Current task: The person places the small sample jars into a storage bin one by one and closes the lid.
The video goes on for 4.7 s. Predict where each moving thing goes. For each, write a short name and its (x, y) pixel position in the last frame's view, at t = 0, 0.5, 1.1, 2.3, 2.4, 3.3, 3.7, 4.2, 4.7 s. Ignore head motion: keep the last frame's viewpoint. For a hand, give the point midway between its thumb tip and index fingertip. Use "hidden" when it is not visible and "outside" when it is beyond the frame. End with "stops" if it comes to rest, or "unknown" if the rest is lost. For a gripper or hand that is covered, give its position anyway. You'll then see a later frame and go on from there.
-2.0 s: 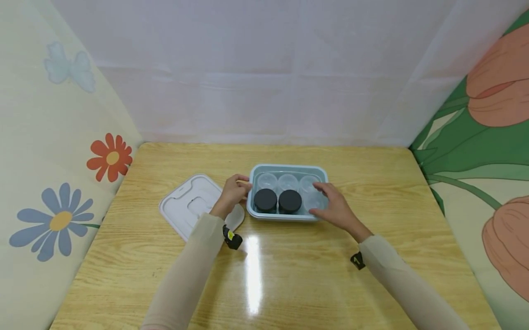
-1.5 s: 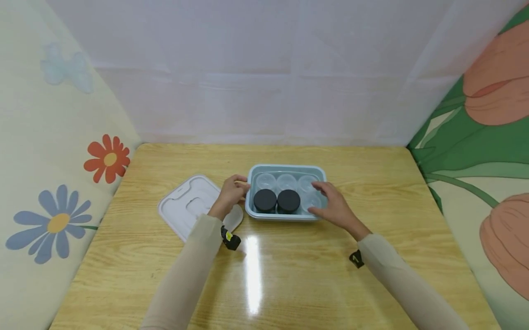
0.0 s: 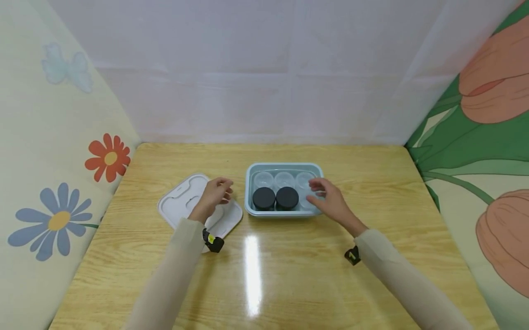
white plastic bin lid: (199, 207) (199, 207) (199, 207) (199, 207) (199, 207) (201, 211) (197, 214) (193, 221) (189, 227)
left hand: (223, 182) (203, 186) (179, 191) (144, 202) (143, 202) (147, 201) (144, 204) (140, 210) (136, 218)
right hand: (299, 189) (291, 195) (278, 198) (236, 228) (234, 228) (229, 222) (225, 224) (222, 230) (222, 235)

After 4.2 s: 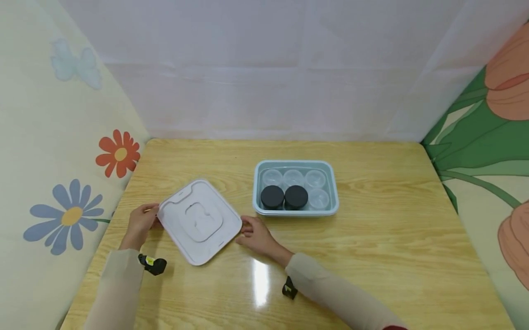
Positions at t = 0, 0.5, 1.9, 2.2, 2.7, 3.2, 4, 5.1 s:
white plastic bin lid: (200, 220) (196, 226) (197, 217) (203, 210) (213, 194) (232, 181) (268, 177) (294, 182)
left hand: (149, 206) (146, 214) (147, 197) (149, 193) (157, 179) (175, 163) (217, 154) (246, 160)
right hand: (229, 228) (229, 233) (235, 220) (242, 213) (255, 209) (272, 205) (303, 199) (325, 203)

